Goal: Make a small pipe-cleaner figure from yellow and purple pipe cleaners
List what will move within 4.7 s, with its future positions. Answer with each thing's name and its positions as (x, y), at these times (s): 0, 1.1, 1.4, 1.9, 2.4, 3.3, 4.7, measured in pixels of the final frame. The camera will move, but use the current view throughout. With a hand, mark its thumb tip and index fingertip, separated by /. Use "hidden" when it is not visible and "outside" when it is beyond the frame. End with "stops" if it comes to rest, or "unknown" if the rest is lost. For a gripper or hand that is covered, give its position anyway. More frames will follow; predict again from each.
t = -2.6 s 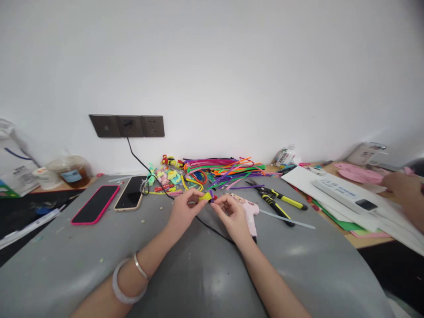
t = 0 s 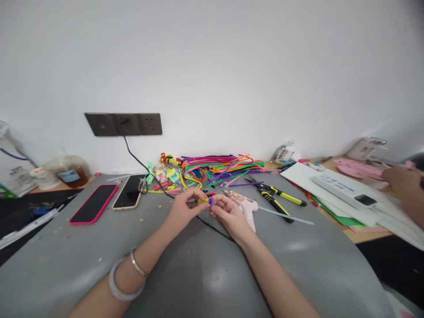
right hand: (210, 207)/(211, 203) (211, 205)/(213, 201) (209, 205)/(214, 207) (212, 208)/(215, 213) (213, 207)/(216, 215) (211, 207)/(215, 212) (212, 205)/(209, 198)

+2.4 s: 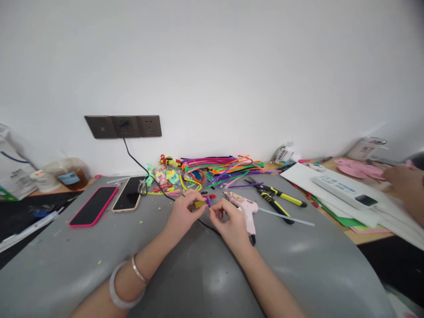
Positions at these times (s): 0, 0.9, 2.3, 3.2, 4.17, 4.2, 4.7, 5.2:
left hand: (205, 205)/(205, 206) (206, 208)/(210, 206) (209, 211)/(207, 209) (210, 210)/(208, 209) (210, 209)/(209, 198) (210, 208)/(208, 198) (209, 204)/(208, 196) (215, 219)/(213, 194)
right hand: (212, 209)/(216, 217) (211, 208)/(214, 214) (212, 207)/(208, 199) (211, 207)/(207, 199) (212, 207)/(210, 201) (212, 207)/(210, 201) (211, 210)/(210, 204) (216, 205)/(217, 203)

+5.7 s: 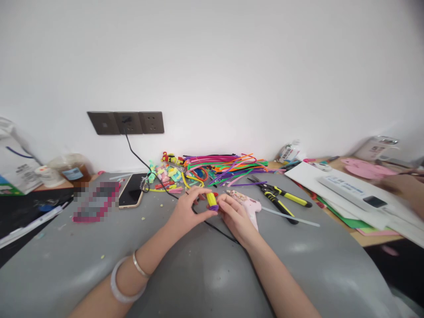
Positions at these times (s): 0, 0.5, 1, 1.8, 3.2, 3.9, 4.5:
left hand: (216, 211)/(212, 195) (214, 204)/(207, 192) (212, 199)/(208, 195) (217, 205)/(214, 203) (212, 213)/(215, 201) (214, 210)/(213, 200) (214, 206)/(213, 202)
right hand: (220, 201)/(218, 206) (217, 206)/(216, 201) (220, 202)/(217, 196) (212, 209)/(212, 204) (217, 204)/(218, 211) (219, 202)/(217, 201) (216, 207)/(212, 201)

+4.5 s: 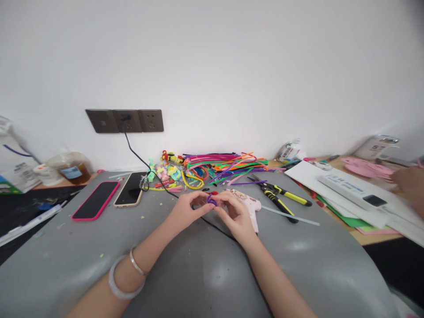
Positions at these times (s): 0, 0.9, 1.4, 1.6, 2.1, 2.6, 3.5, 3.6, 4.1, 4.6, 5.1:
yellow and purple pipe-cleaner figure: (211, 201) (215, 204) (214, 201) (214, 201) (218, 208) (214, 202) (212, 200) (213, 202) (212, 202) stops
left hand: (214, 205)/(213, 201) (216, 209)/(216, 206) (214, 203)/(217, 207) (216, 204)/(215, 210) (220, 210)/(217, 217) (216, 204)/(215, 211) (213, 200)/(211, 206) (214, 201)/(210, 207) (218, 208)/(214, 200) (214, 199)/(214, 201) (215, 203)/(213, 207)
right hand: (216, 206)/(212, 200) (216, 208)/(219, 202) (222, 200)/(219, 199) (222, 200)/(223, 204) (224, 199)/(228, 207) (222, 200)/(224, 208) (219, 200)/(215, 199) (220, 199)/(217, 200) (219, 202)/(220, 205) (215, 204)/(212, 200) (218, 202)/(217, 205)

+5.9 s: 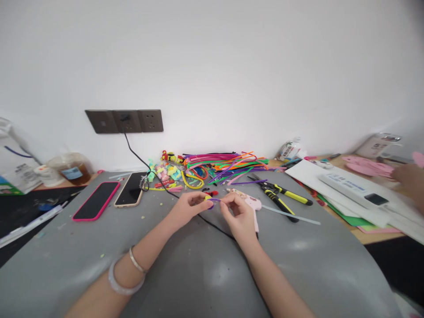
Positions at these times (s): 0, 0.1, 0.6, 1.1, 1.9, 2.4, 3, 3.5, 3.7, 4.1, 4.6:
left hand: (215, 202)/(213, 204) (214, 199)/(212, 200) (213, 196)/(211, 201) (214, 200)/(209, 212) (213, 197)/(216, 208) (215, 204)/(207, 206) (214, 200)/(212, 206) (214, 201)/(215, 198) (214, 200)/(215, 197) (212, 198)/(217, 198) (210, 197)/(220, 196)
right hand: (220, 202)/(221, 207) (217, 203)/(220, 208) (211, 206)/(214, 210) (209, 210)/(213, 204) (216, 206)/(214, 198) (217, 205)/(215, 199) (218, 206)/(216, 196) (217, 205)/(217, 195) (218, 204)/(218, 197) (218, 203)/(219, 199) (216, 204)/(219, 204)

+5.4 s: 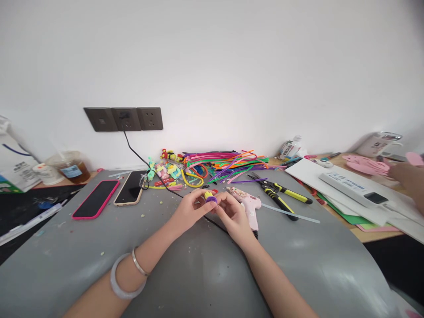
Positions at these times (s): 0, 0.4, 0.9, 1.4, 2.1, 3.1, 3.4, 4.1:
yellow and purple pipe-cleaner figure: (210, 198) (210, 197) (209, 197) (210, 199) (211, 193) (215, 202) (219, 206) (219, 203)
left hand: (216, 202)/(216, 197) (213, 201)/(214, 200) (214, 200)/(213, 200) (216, 202)/(218, 199) (213, 197)/(210, 195) (214, 197)/(212, 202) (218, 203)/(216, 207) (217, 207)/(213, 209)
right hand: (215, 204)/(215, 206) (218, 202)/(217, 205) (213, 206)/(213, 208) (213, 205)/(214, 208) (218, 200)/(217, 205) (235, 215)/(237, 200) (219, 213)/(219, 201) (220, 207)/(220, 203)

